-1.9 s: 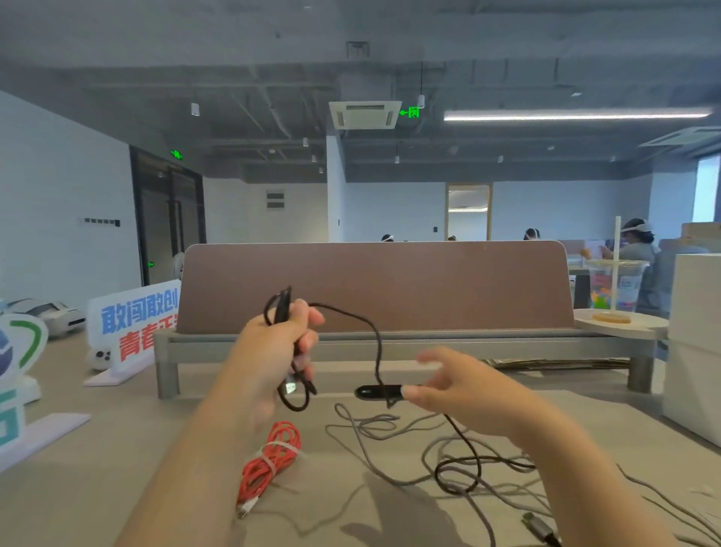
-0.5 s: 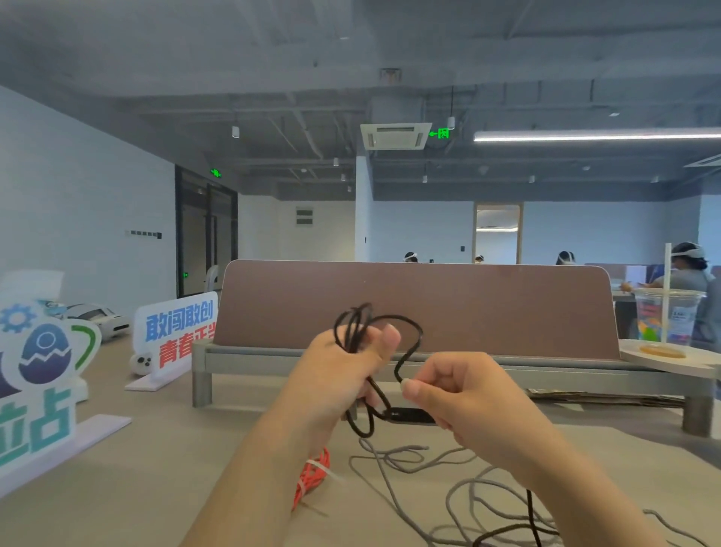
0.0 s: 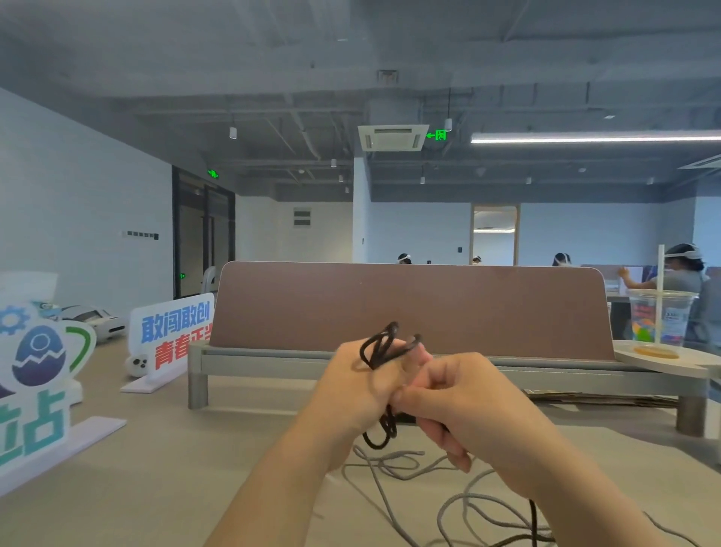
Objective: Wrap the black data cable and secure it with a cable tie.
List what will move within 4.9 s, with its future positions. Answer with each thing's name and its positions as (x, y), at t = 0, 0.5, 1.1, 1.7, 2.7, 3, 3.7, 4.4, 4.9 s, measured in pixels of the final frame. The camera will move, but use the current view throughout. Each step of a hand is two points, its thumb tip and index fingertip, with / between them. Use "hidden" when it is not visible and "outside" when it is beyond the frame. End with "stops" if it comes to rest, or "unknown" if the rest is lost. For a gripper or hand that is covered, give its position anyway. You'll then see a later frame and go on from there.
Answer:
black data cable: (383, 378) (293, 365) (384, 424) (241, 332) (299, 354) (343, 359) (369, 399) (341, 378) (399, 440)
left hand: (437, 340)/(434, 373) (323, 336)/(324, 339) (447, 387)/(433, 423) (252, 275)/(275, 289) (318, 301)/(325, 317) (363, 314)/(370, 334) (435, 370)/(417, 415) (392, 345)/(358, 379) (453, 474)/(408, 491)
right hand: (385, 396)/(405, 420) (425, 393)/(422, 411) (414, 370)/(414, 377) (463, 425)/(482, 445) (393, 430)/(417, 466) (451, 457)/(479, 486) (412, 414)/(434, 416) (450, 358)/(478, 313) (454, 341)/(443, 339)

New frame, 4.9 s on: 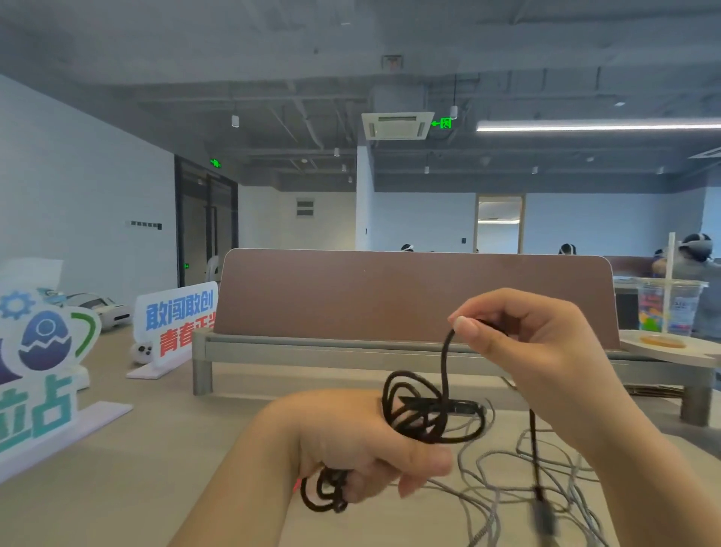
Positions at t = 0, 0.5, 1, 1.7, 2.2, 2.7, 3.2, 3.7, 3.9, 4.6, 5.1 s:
black data cable: (403, 423) (347, 341) (388, 351) (369, 343) (342, 331) (365, 391) (438, 413) outside outside (717, 516) (719, 508)
left hand: (458, 457)/(413, 473) (359, 283)/(394, 306) (419, 327)/(454, 312) (402, 343)/(420, 318) (366, 282)/(376, 313) (435, 375)/(425, 387) (505, 474)/(503, 450) outside outside outside outside
right hand: (460, 324)/(448, 322) (489, 268)/(464, 291) (437, 309)/(432, 342) (415, 318)/(432, 337) (386, 363)/(384, 350) (403, 385)/(417, 361) (481, 297)/(471, 335) outside outside outside outside

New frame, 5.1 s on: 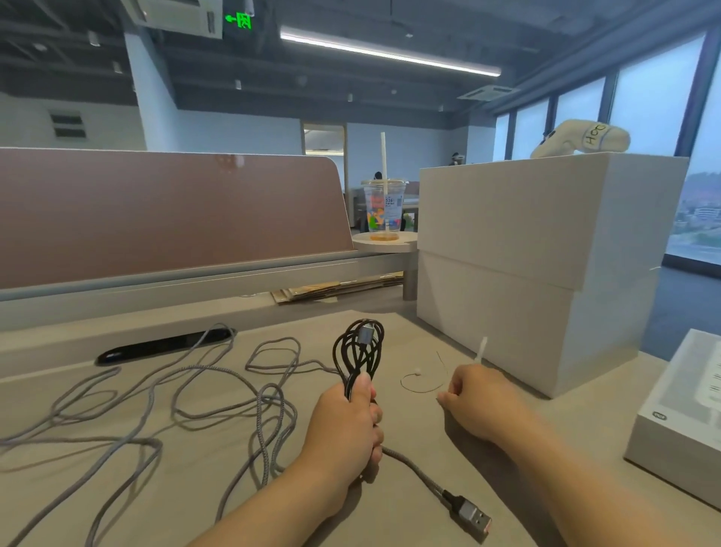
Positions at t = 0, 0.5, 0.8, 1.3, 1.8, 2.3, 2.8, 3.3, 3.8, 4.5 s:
black data cable: (357, 367) (364, 369) (367, 369) (370, 370) (373, 367) (394, 373) (380, 369) (412, 390) (373, 373) (392, 390)
white cable tie: (481, 351) (471, 360) (460, 377) (450, 390) (442, 351) (427, 369) (409, 391) (363, 396) (387, 379) (381, 378)
left hand: (363, 370)/(381, 392) (372, 373)/(385, 394) (374, 374)/(388, 395) (378, 374)/(390, 395) (381, 374)/(393, 394) (404, 385)/(413, 406) (389, 380)/(400, 404) (416, 400)/(419, 426) (378, 375)/(382, 383) (400, 392)/(401, 411)
right hand: (441, 389)/(452, 397) (492, 377)/(475, 353) (465, 364)/(448, 359) (469, 374)/(465, 375) (448, 355)/(450, 368) (415, 368)/(411, 373) (411, 370)/(411, 374) (411, 385)/(403, 390) (385, 380)/(386, 375) (384, 372)/(378, 364)

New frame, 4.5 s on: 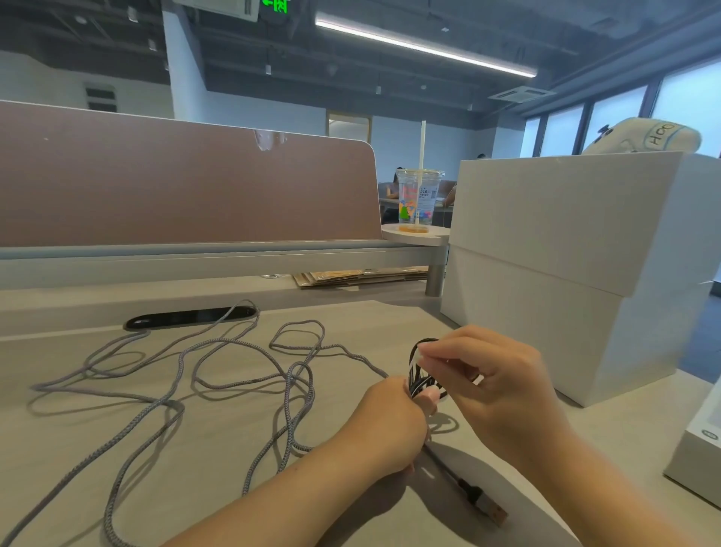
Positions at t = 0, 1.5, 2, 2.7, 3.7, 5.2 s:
black data cable: (421, 381) (422, 382) (423, 388) (414, 358) (420, 347) (422, 354)
left hand: (430, 384)/(430, 403) (434, 390)/(425, 407) (426, 399)/(430, 415) (435, 360)/(405, 310) (417, 356)/(429, 351) (424, 360)/(427, 376)
right hand: (424, 359)/(416, 352) (425, 359)/(419, 356) (418, 368)/(403, 345) (437, 375)/(429, 373) (429, 362)/(423, 362) (423, 381)/(424, 377)

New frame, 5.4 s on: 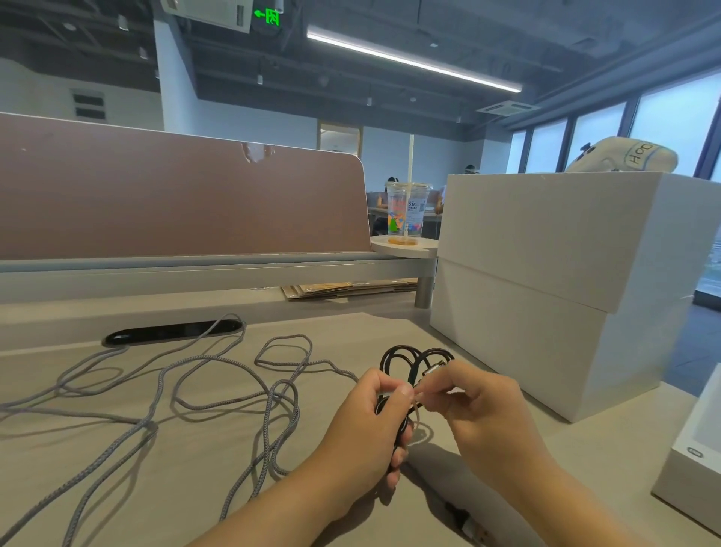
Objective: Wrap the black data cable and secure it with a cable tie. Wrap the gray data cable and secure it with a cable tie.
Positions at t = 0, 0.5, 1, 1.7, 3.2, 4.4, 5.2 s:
black data cable: (410, 374) (411, 382) (423, 426) (463, 472) outside outside outside
gray braided data cable: (186, 406) (186, 406) (186, 406) (186, 406) (186, 406) (146, 471) (220, 392)
white cable tie: (413, 395) (434, 372) (442, 406) (461, 433) outside outside outside
left hand: (409, 384)/(412, 393) (400, 375)/(407, 385) (438, 408)/(423, 411) (495, 458)/(474, 427) outside (61, 312)/(102, 249) (376, 426)/(363, 429)
right hand: (429, 399)/(414, 399) (489, 352)/(487, 354) (474, 330)/(465, 350) (471, 335)/(462, 354) unknown

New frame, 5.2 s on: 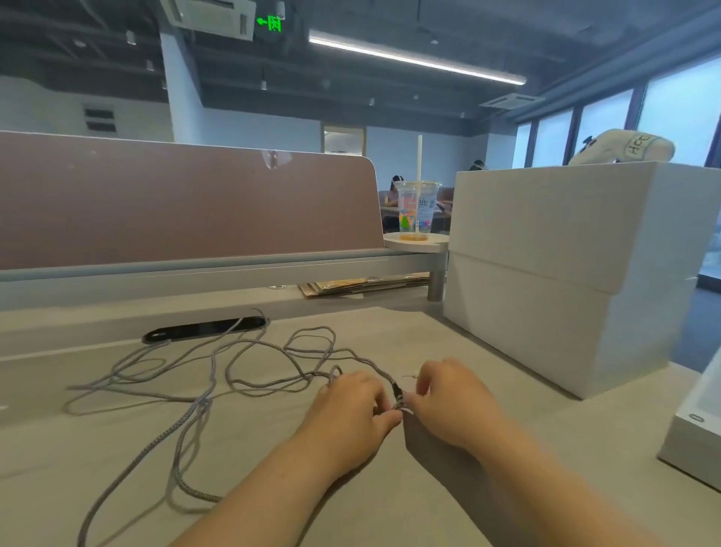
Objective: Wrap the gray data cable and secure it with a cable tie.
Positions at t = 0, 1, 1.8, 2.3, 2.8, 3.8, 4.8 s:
gray braided data cable: (254, 381) (65, 149) (8, 263) (76, 298) outside outside (24, 253)
left hand: (401, 405)/(389, 408) outside outside outside/(82, 239) outside outside/(14, 184) outside/(51, 142)
right hand: (402, 384)/(416, 384) (82, 181)/(68, 197) outside outside (43, 47)/(114, 147) (131, 194)/(116, 206) (55, 182)/(96, 233)

